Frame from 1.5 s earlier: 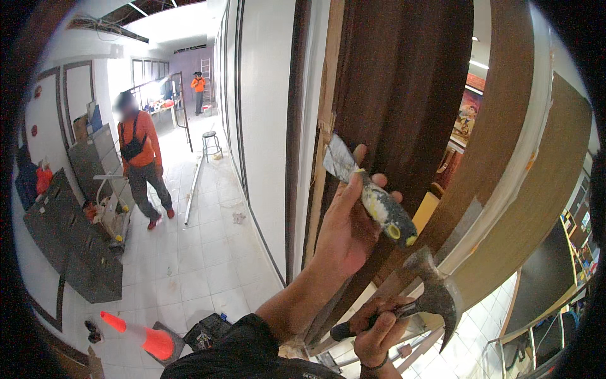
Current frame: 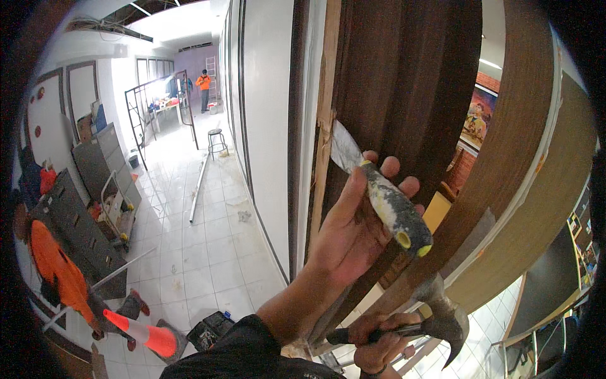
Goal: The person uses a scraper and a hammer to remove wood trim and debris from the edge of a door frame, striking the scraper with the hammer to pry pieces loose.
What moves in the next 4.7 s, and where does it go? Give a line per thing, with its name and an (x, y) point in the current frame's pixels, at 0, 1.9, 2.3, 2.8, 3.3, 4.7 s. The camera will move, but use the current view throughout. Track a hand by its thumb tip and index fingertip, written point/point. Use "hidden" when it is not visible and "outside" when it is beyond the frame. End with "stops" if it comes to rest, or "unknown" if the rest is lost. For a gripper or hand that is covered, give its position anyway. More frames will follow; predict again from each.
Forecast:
scraper with gray and yellow handle: (380, 188) (385, 177) (382, 179) (381, 181) (370, 188) (353, 239)
claw hammer: (419, 327) (438, 305) (438, 300) (437, 313) (426, 319) (419, 334)
left hand: (345, 173)/(369, 160) (365, 163)/(382, 154) (359, 168)/(377, 154) (366, 164)/(377, 147) (368, 167)/(371, 156) (334, 235)/(359, 219)
right hand: (390, 336)/(389, 321) (376, 319)/(382, 309) (404, 314)/(392, 310) (401, 315)/(398, 304) (392, 323)/(390, 308) (390, 342)/(391, 324)

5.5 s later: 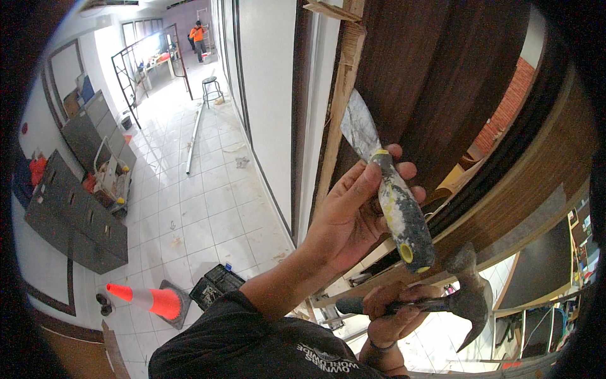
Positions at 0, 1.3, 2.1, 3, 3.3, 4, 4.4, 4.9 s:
scraper with gray and yellow handle: (386, 176) (380, 172) (391, 166) (363, 188) (330, 189) (332, 213) (346, 214) (347, 202)
claw hammer: (437, 304) (412, 312) (426, 299) (390, 310) (360, 296) (372, 307) (378, 307) (381, 337)
left hand: (358, 161)/(389, 150) (357, 154)/(390, 152) (368, 155)/(391, 149) (342, 171)/(364, 160) (311, 171)/(337, 161) (315, 187)/(343, 178) (326, 190)/(355, 182) (325, 185)/(355, 175)
right hand: (409, 313)/(410, 291) (361, 305)/(373, 296) (388, 286)/(389, 283) (358, 292)/(354, 286) (338, 294)/(335, 292) (347, 306)/(341, 301) (348, 306)/(346, 302) (329, 315)/(336, 302)

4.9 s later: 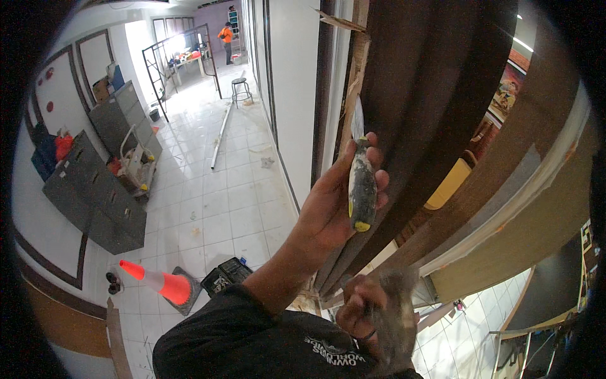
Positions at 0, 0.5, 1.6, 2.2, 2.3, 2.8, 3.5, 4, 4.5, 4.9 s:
scraper with gray and yellow handle: (361, 164) (378, 157) (352, 151) (371, 147) (368, 151) (376, 152) (355, 166) (368, 154) (366, 150) (383, 148)
claw hammer: (388, 317) (406, 322) (371, 325) (386, 292) (382, 331) (404, 290) (407, 297) (398, 309) (398, 272) (404, 275)
left hand: (341, 147)/(368, 138) (357, 142)/(383, 135) (335, 130)/(362, 125) (351, 133)/(377, 128) (350, 134)/(376, 128) (356, 133)/(381, 129) (335, 152)/(367, 146) (343, 133)/(373, 128) (345, 132)/(371, 127) (361, 138)/(381, 132)
right hand: (336, 287)/(345, 276) (356, 278)/(360, 272) (328, 291)/(338, 279) (336, 267)/(348, 265) (337, 285)/(347, 272) (361, 273)/(371, 263) (382, 281)/(381, 271) (354, 277)/(358, 266) (364, 266)/(361, 264) (362, 265)/(368, 254)

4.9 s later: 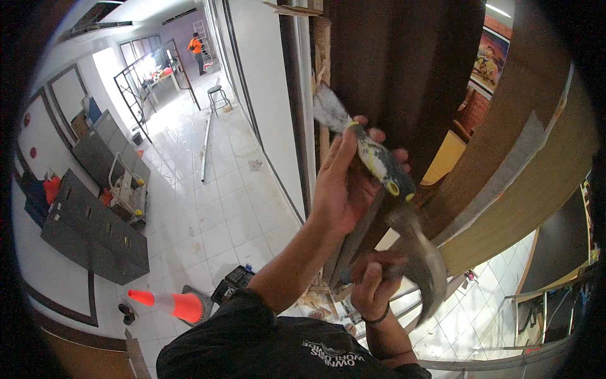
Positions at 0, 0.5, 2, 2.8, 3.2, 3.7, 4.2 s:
scraper with gray and yellow handle: (365, 142) (280, 149) (350, 158) (255, 127) (281, 104) (259, 112) (288, 99)
claw hammer: (407, 268) (396, 277) (396, 266) (388, 270) (385, 275) (390, 275) (384, 276)
left hand: (339, 135)/(360, 124) (286, 149)/(290, 143) (334, 148)/(353, 137) (253, 120)/(249, 106) (316, 97)/(303, 94) (297, 104)/(285, 102) (317, 94)/(300, 99)
right hand: (363, 264)/(368, 251) (358, 280)/(357, 275) (355, 269)/(356, 265) (357, 273)/(352, 273) (364, 276)/(356, 278) (355, 283)/(354, 282) (361, 283)/(356, 281)

